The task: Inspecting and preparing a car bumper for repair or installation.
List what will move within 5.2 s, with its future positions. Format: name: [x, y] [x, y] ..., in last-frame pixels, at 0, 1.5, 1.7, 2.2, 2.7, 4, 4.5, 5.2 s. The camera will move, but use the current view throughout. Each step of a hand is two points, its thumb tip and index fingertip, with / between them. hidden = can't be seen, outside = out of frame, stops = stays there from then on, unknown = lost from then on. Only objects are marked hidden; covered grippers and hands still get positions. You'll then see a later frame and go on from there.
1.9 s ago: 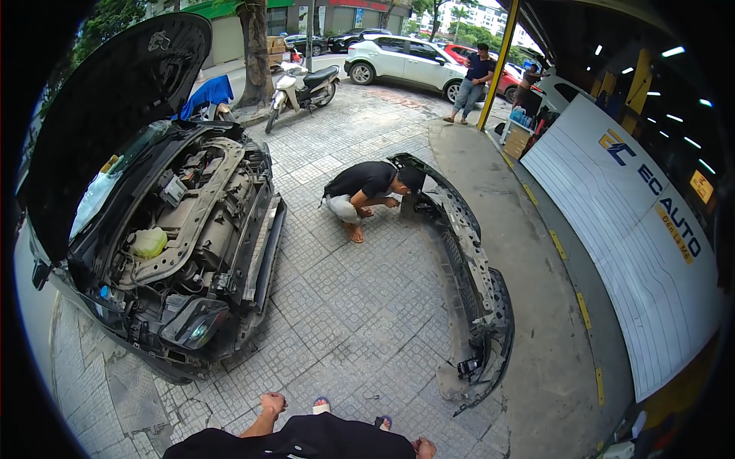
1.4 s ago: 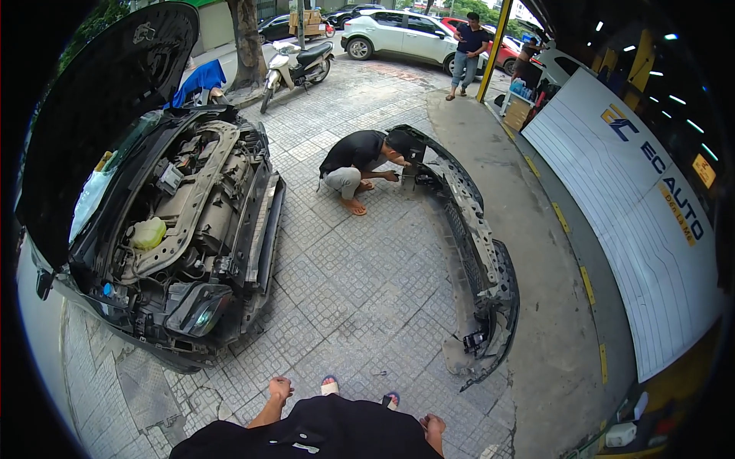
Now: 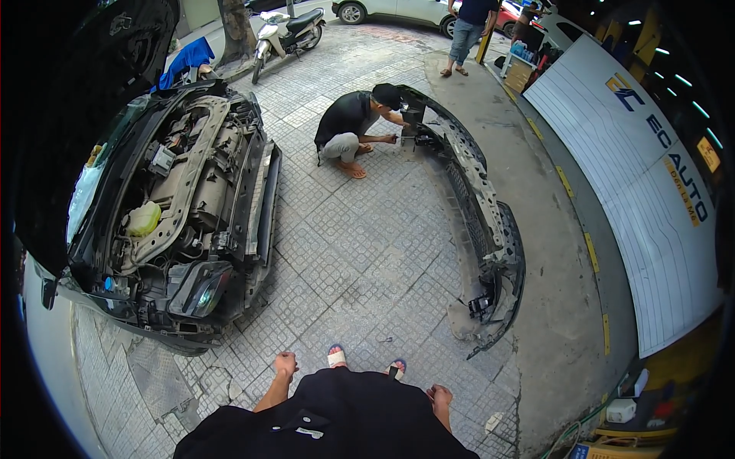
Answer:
left hand: [292, 354]/[292, 355] [292, 354]/[292, 355] [292, 353]/[290, 354] [292, 354]/[288, 354] [290, 356]/[288, 357] [266, 356]/[267, 357] [272, 355]/[272, 357] [292, 308]/[292, 309]
right hand: [434, 386]/[436, 385] [436, 384]/[437, 384] [435, 384]/[436, 385] [435, 384]/[436, 384] [436, 386]/[437, 387] [422, 388]/[423, 387] [423, 387]/[423, 386] [435, 360]/[436, 360]

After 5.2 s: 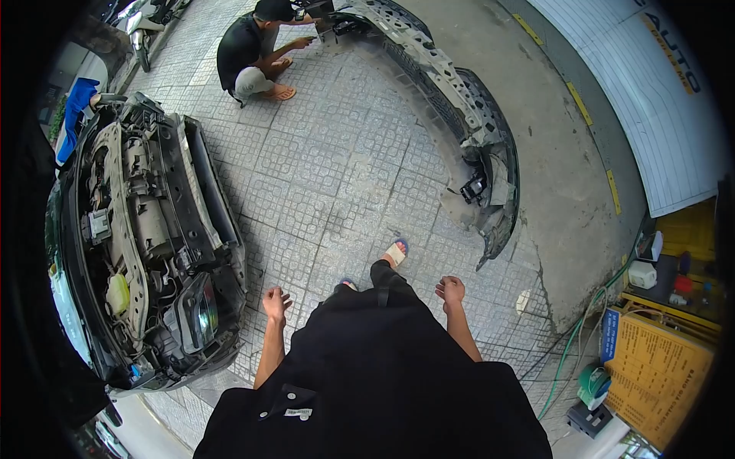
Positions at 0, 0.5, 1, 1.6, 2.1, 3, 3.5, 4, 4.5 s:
left hand: [279, 288]/[280, 287] [311, 277]/[302, 292] [332, 246]/[349, 252] [347, 276]/[358, 278] [371, 262]/[376, 265] [411, 235]/[411, 235] [407, 252]/[403, 250] [421, 262]/[422, 260] [420, 237]/[418, 235]
right hand: [444, 278]/[445, 277] [414, 296]/[417, 312] [434, 275]/[414, 274] [389, 268]/[388, 268] [401, 258]/[402, 255] [403, 209]/[409, 202] [415, 216]/[421, 217] [395, 240]/[400, 236] [399, 236]/[404, 233]

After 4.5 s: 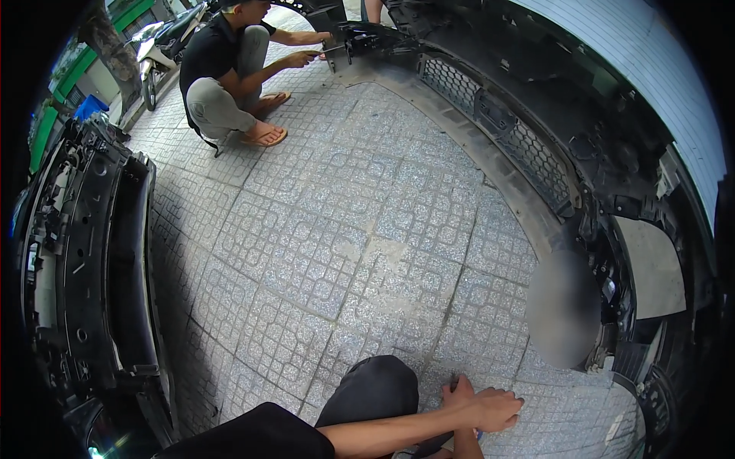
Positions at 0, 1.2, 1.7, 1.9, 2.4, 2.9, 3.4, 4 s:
stubby screwdriver with clear and blue handle: [454, 382] [547, 432] [556, 431] [553, 426] [549, 421] [542, 426] [546, 421] [555, 420]
left hand: [510, 416]/[503, 409] [532, 420]/[534, 421] [534, 413]/[539, 415] [531, 414]/[535, 415] [525, 409]/[529, 409] [530, 415]/[533, 414] [529, 409]/[533, 408] [533, 404]/[538, 402]
right hand: [447, 388]/[455, 381] [536, 435]/[543, 429] [543, 434]/[550, 427] [543, 429]/[550, 420] [539, 426]/[548, 415] [542, 426]/[547, 414] [543, 422]/[551, 411] [550, 422]/[564, 405]

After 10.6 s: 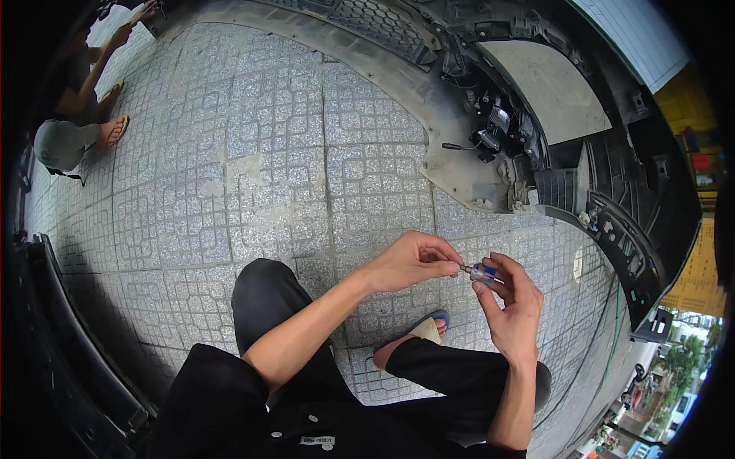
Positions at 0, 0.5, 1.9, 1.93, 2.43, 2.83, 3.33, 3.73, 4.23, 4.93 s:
stubby screwdriver with clear and blue handle: [479, 272] [481, 273] [474, 279] [474, 279] [478, 276] [476, 277] [475, 281] [474, 277] [469, 284] [482, 272]
right hand: [481, 286]/[494, 258] [485, 286]/[498, 256] [478, 286]/[486, 261] [479, 285]/[486, 260] [490, 279]/[498, 259] [479, 286]/[493, 257] [485, 281]/[494, 262] [474, 289]/[500, 254] [464, 300]/[494, 254] [478, 291]/[501, 253]

